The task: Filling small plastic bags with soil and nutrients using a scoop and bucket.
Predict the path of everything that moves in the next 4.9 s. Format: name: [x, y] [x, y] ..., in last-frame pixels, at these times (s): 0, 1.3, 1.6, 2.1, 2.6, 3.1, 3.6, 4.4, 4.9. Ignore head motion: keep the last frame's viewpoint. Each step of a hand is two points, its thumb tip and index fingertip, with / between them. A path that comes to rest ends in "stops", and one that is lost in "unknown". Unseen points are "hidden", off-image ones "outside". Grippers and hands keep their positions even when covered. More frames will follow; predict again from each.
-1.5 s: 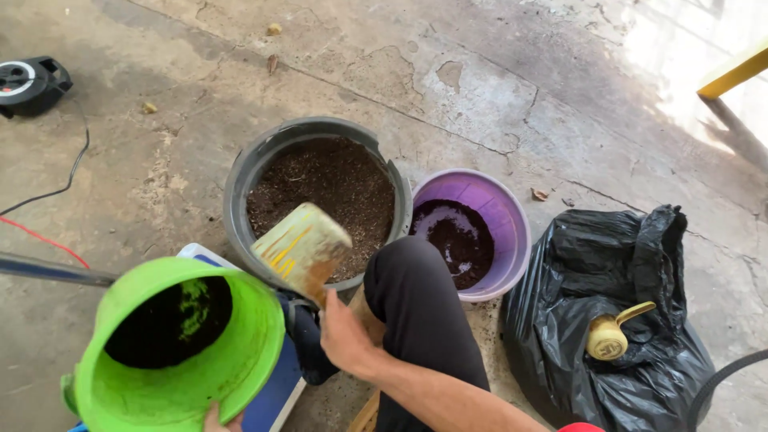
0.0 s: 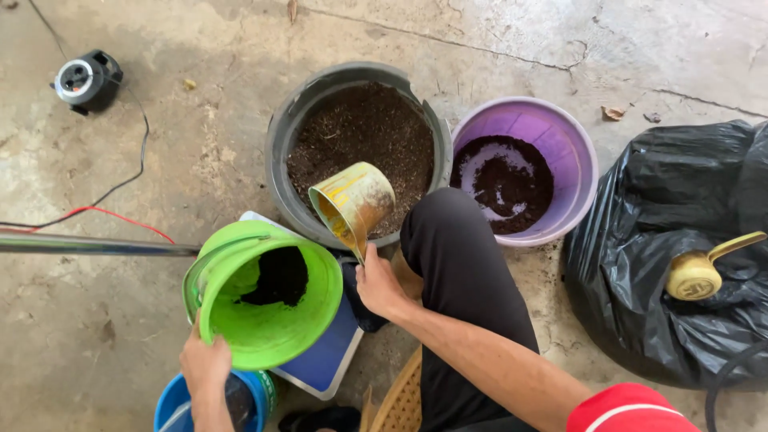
green plastic bucket: [266, 295] [169, 282] [209, 299] [229, 281] [248, 304] [282, 300] [296, 330] [331, 281] [326, 284]
stained pale dipper scoop: [353, 204] [373, 195] [364, 201] [353, 194] [362, 173] hidden hidden hidden hidden
left hand: [221, 338]/[202, 311] [230, 331]/[220, 323] [259, 343]/[247, 330] [259, 341]/[246, 337] [269, 375]/[263, 366] [278, 409]/[277, 390] [299, 410]/[298, 397] [321, 376]/[315, 361] [321, 375]/[319, 364]
right hand: [358, 265]/[366, 262] [377, 248]/[384, 239] [363, 254]/[368, 244] [365, 262]/[370, 251] [369, 231]/[387, 215] [297, 250]/[302, 233] [358, 294]/[346, 270] [256, 297]/[257, 284] [265, 302]/[258, 297]

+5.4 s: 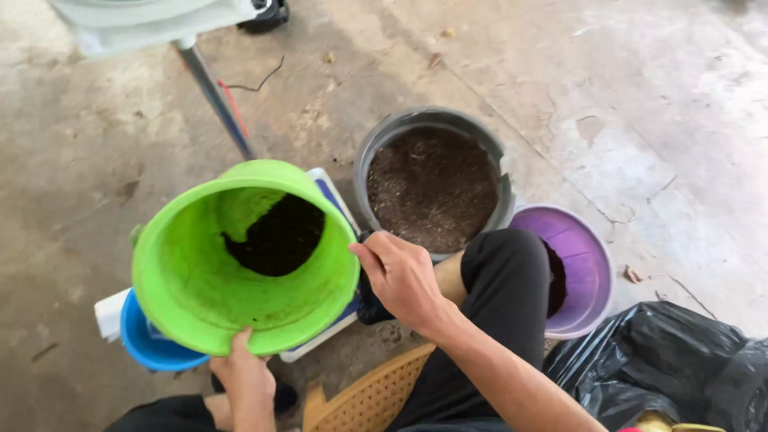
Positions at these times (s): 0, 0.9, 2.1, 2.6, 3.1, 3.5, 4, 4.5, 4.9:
green plastic bucket: [246, 257] [275, 240] [275, 251] [312, 254] [321, 237] [322, 224] [333, 241] [318, 244] [313, 253]
left hand: [252, 325]/[239, 315] [280, 315]/[239, 285] [211, 333]/[197, 305] [237, 294]/[211, 263] [336, 293]/[331, 286] [297, 285]/[283, 268] [298, 296]/[293, 286] [294, 301]/[290, 288] [283, 303]/[278, 289]
right hand: [352, 252]/[373, 252] [297, 311]/[278, 309] [365, 239]/[368, 233] [385, 224]/[395, 235] [325, 330]/[344, 336] [361, 259]/[384, 270] [377, 264]/[389, 269] [374, 289]/[388, 294] [386, 258]/[406, 259]

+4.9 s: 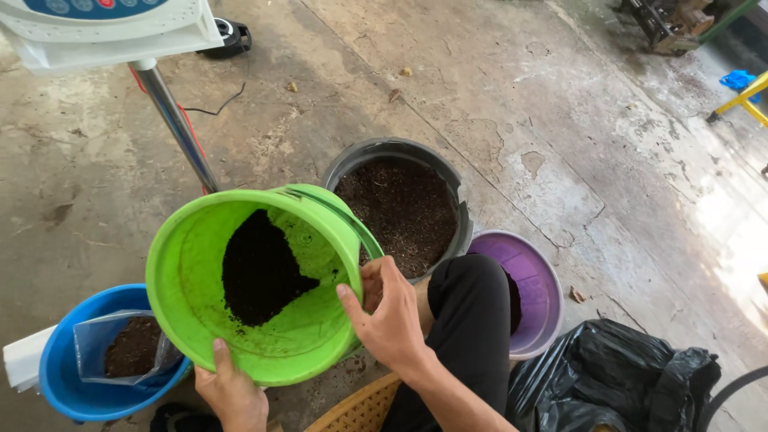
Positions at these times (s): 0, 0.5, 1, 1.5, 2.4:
green plastic bucket: [258, 284] [273, 274] [265, 239] [239, 250] [194, 259]
left hand: [220, 342]/[215, 326] [274, 338]/[244, 331] [281, 312]/[265, 306] [277, 310]/[273, 304] [261, 300]/[255, 290]
right hand: [338, 288]/[359, 288] [306, 278]/[322, 288] [299, 291]/[322, 303] [282, 308]/[296, 313] [219, 369]/[241, 368]

